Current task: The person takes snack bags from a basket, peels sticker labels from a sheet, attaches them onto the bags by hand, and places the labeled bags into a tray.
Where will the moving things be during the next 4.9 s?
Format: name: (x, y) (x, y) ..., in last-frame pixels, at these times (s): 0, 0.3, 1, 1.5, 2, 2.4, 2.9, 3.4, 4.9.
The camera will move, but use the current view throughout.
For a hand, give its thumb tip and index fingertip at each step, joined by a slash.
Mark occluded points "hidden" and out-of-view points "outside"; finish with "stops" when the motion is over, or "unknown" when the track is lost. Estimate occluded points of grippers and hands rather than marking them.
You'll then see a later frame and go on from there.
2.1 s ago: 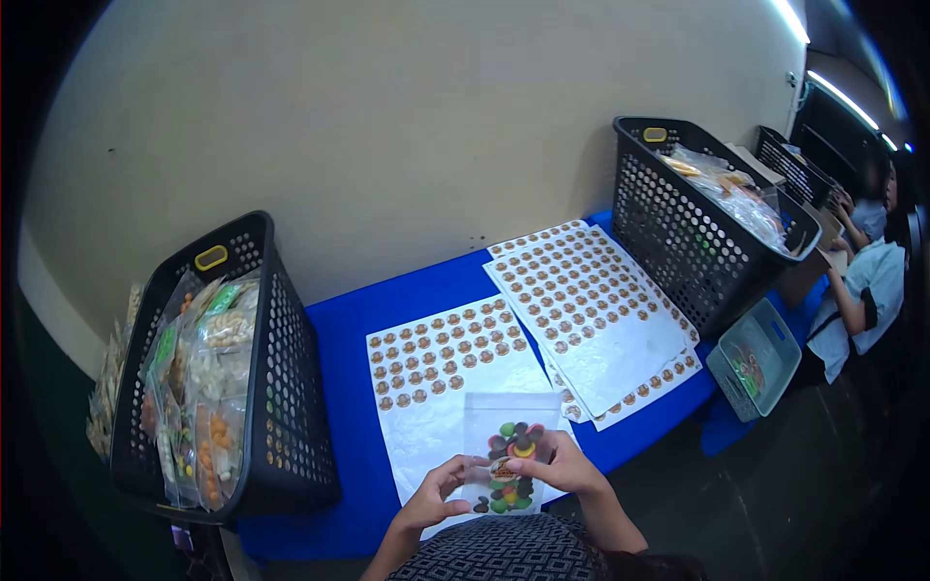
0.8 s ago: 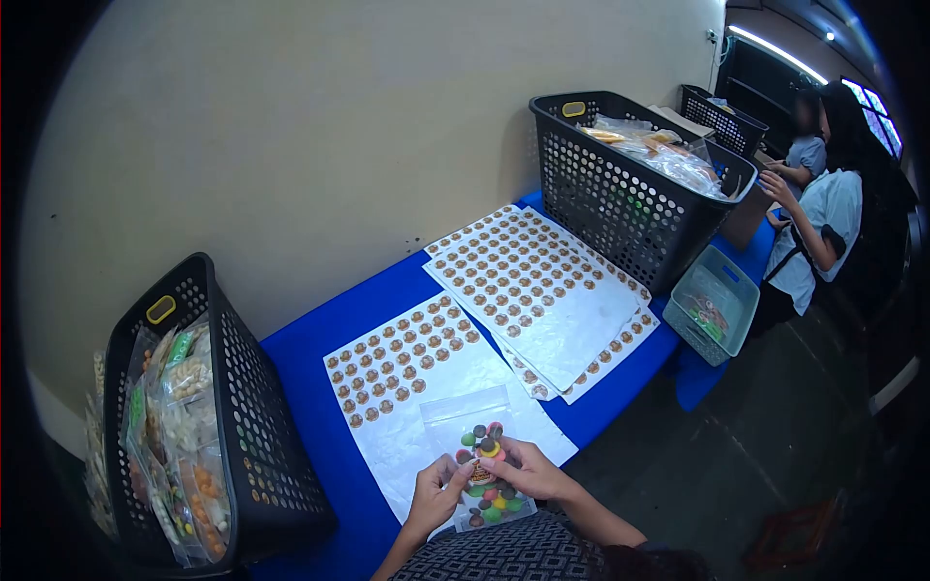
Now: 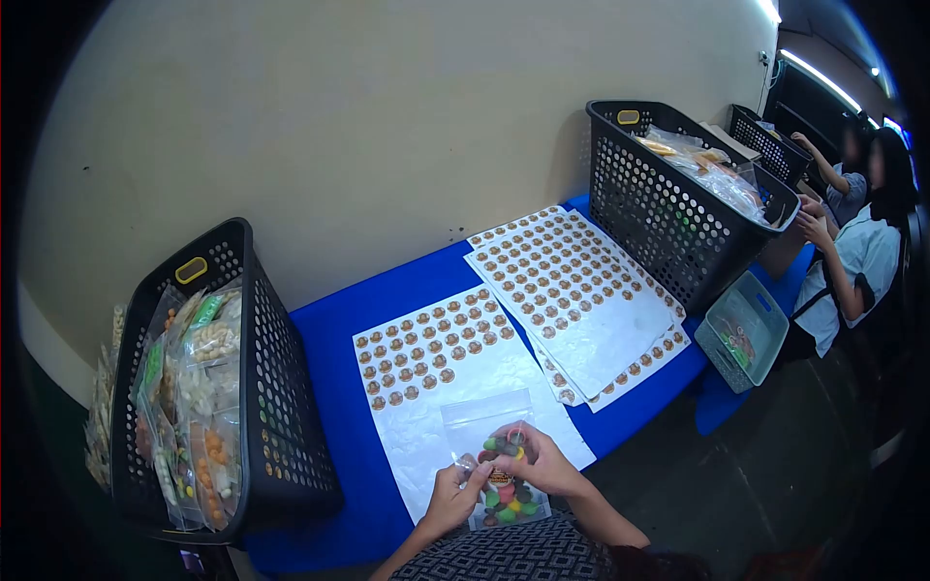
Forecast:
clear bag of colorful candies: (497, 465) (500, 460) (476, 462) (480, 483) (468, 458) (474, 439) (476, 486) (483, 481) (549, 490)
left hand: (486, 466)/(489, 476) (491, 468)/(493, 478) (453, 453)/(447, 446) (463, 462)/(463, 461) (460, 458)/(452, 445) (506, 488)/(462, 430) (471, 469)/(478, 459) (476, 474)/(480, 469) (542, 501)/(525, 478)
right hand: (496, 460)/(494, 440) (499, 455)/(497, 436) (478, 473)/(471, 449) (482, 464)/(475, 454) (490, 456)/(483, 446) (482, 463)/(481, 435) (495, 463)/(504, 424) (499, 474)/(496, 466) (544, 519)/(545, 485)

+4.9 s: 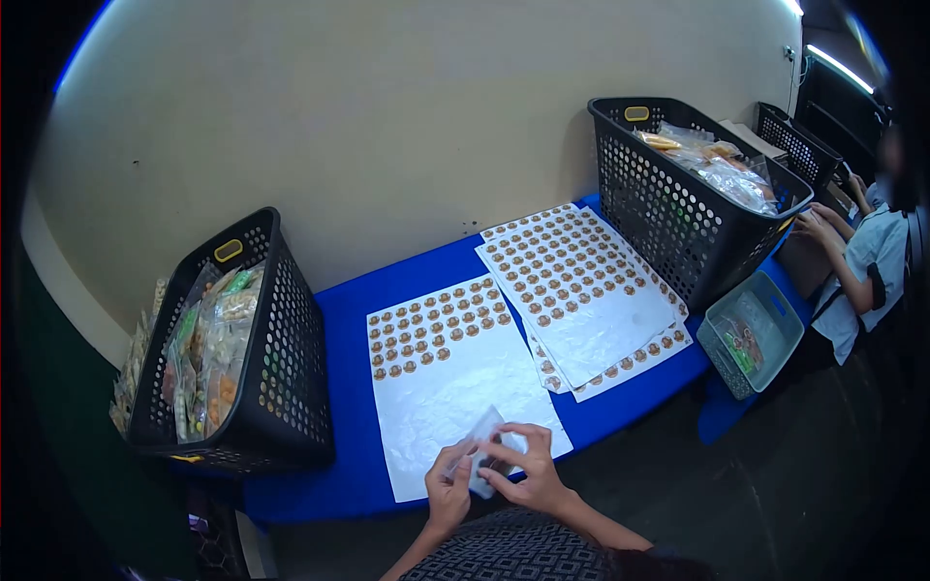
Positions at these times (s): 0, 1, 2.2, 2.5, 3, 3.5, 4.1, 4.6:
clear bag of colorful candies: (488, 453) (431, 524) (583, 514) (626, 530) (696, 506) (745, 444) (757, 394) (763, 346)
left hand: (477, 461)/(470, 439) (398, 522)/(404, 517) (583, 531)/(572, 524) (640, 504)/(636, 485) (704, 500)/(701, 476) (768, 427)/(771, 418) (769, 382)/(764, 372) (743, 334)/(732, 323)
right hand: (481, 482)/(480, 444) (432, 532)/(427, 523) (602, 532)/(605, 514) (642, 542)/(646, 520) (734, 493)/(722, 480) (773, 436)/(787, 422) (802, 369)/(795, 364) (779, 335)/(775, 329)

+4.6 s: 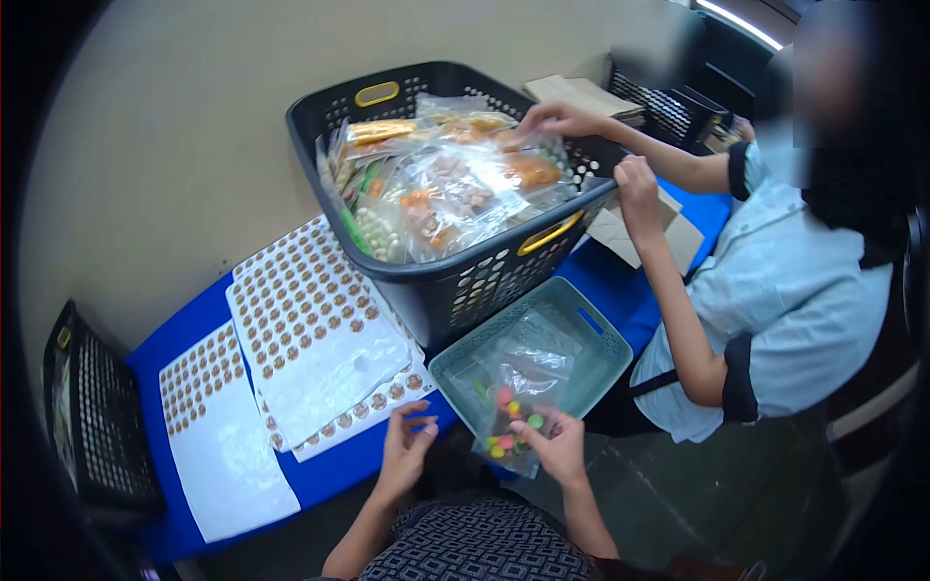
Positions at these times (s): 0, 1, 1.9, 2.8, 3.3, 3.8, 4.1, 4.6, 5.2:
clear bag of colorful candies: (517, 415) (516, 391) stops
clear bag of pale curved snacks: hidden hidden hidden hidden hidden (86, 467) hidden (158, 515) (141, 480)
round brown sticker label: (209, 398) (209, 398) (209, 398) (209, 398) (209, 407) (210, 397) (209, 445) (204, 463) (150, 492)
left hand: (434, 429)/(423, 407) (361, 522)/(335, 503) outside (139, 543)/(134, 543) unknown
right hand: (517, 425)/(520, 409) (468, 435)/(475, 407) (259, 550)/(244, 521) (196, 415)/(201, 404) (196, 414)/(199, 408) (195, 401)/(200, 403) (194, 450)/(198, 451) (184, 468)/(188, 467) (139, 504)/(131, 496)

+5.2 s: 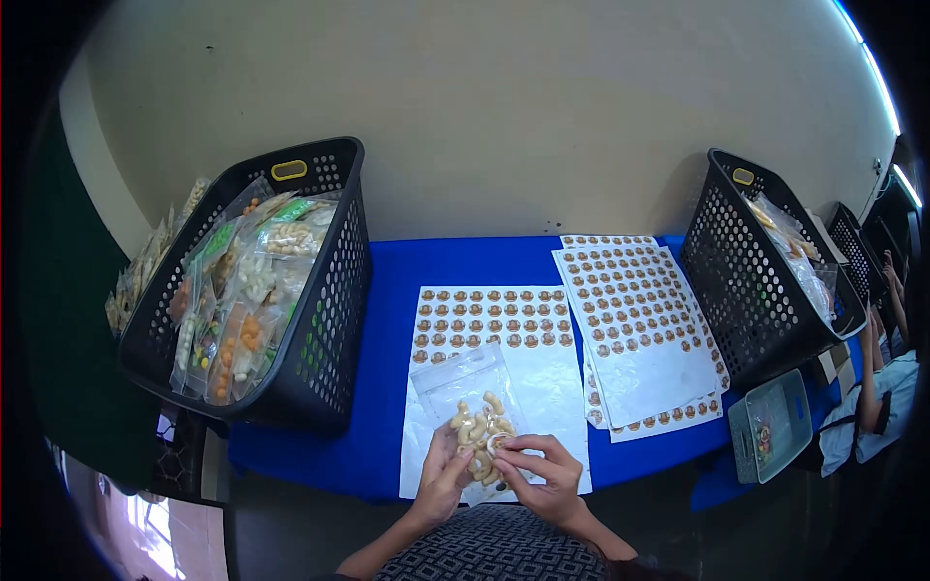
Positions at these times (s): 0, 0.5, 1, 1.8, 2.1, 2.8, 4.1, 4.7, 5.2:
clear bag of pale curved snacks: (472, 421) (478, 407) (481, 391) (492, 419) (491, 427) (492, 435) (491, 437) (499, 438) (485, 444)
round brown sticker label: (497, 443) (491, 419) (490, 405) (494, 432) (492, 437) (490, 441) (487, 445) (502, 449) (489, 455)
left hand: (468, 449)/(462, 419) (473, 437)/(466, 404) (474, 422)/(470, 393) (483, 428)/(480, 411) (482, 449)/(475, 445) (486, 443)/(476, 450) (486, 452)/(476, 456) (497, 458)/(473, 456) (488, 459)/(470, 472)
right hand: (500, 464)/(501, 451) (489, 440)/(490, 424) (486, 424)/(486, 407) (495, 430)/(513, 433) (499, 432)/(520, 450) (499, 443)/(504, 457) (497, 449)/(497, 454) (509, 449)/(506, 454) (501, 454)/(507, 463)

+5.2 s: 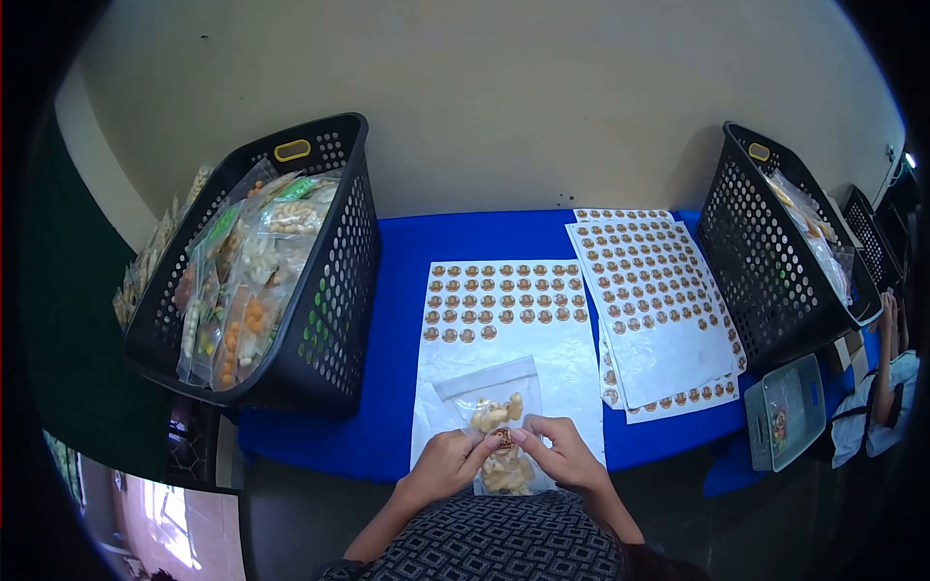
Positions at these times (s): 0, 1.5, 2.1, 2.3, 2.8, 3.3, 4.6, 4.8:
clear bag of pale curved snacks: (497, 427) (589, 436) (535, 430) (511, 441) (500, 488) (555, 539) outside (765, 579)
round brown sticker label: (501, 439) (582, 443) (531, 439) (509, 446) (493, 490) hidden hidden hidden
left hand: (500, 444)/(481, 456) (586, 447)/(573, 432) (533, 438)/(523, 415) (502, 434)/(499, 401) (516, 453)/(514, 451) (568, 525)/(565, 515) outside/(761, 575) outside/(770, 570)
right hand: (513, 438)/(520, 447) (590, 446)/(582, 431) (537, 437)/(535, 426) (515, 446)/(517, 434) (513, 474)/(525, 443) (583, 525)/(585, 514) outside outside

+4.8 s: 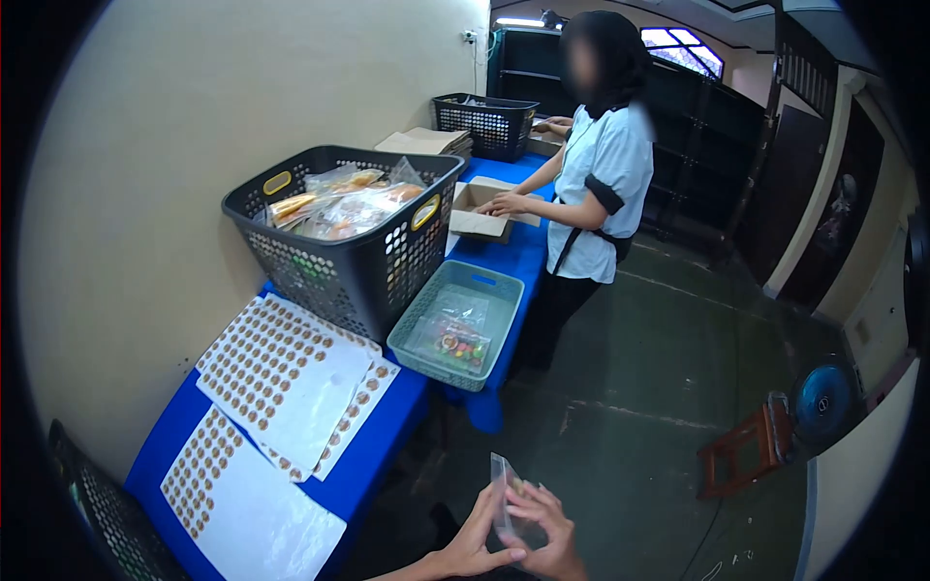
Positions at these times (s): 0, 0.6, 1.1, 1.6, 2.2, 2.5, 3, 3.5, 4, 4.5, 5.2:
clear bag of pale curved snacks: (506, 504) (465, 429) (429, 407) (398, 360) (375, 363) (401, 398) (401, 412) (371, 397) (363, 405) (381, 389) (399, 368)
left hand: (521, 526)/(511, 487) (467, 427)/(463, 429) (434, 397)/(429, 401) (385, 361)/(383, 364) (416, 363)/(357, 359) (386, 397)/(385, 398) (381, 405)/(373, 403) (349, 417)/(328, 412) (358, 411)/(345, 402) (373, 390)/(365, 389) (397, 371)/(389, 366)
right hand: (505, 532)/(511, 508) (472, 429)/(465, 416) (442, 395)/(439, 389) (416, 350)/(419, 348) (406, 376)/(396, 376) (389, 371)/(376, 364) (389, 392)/(382, 392) (374, 364)/(370, 365) (378, 403)/(362, 389) (379, 372)/(368, 377) (398, 355)/(397, 358)

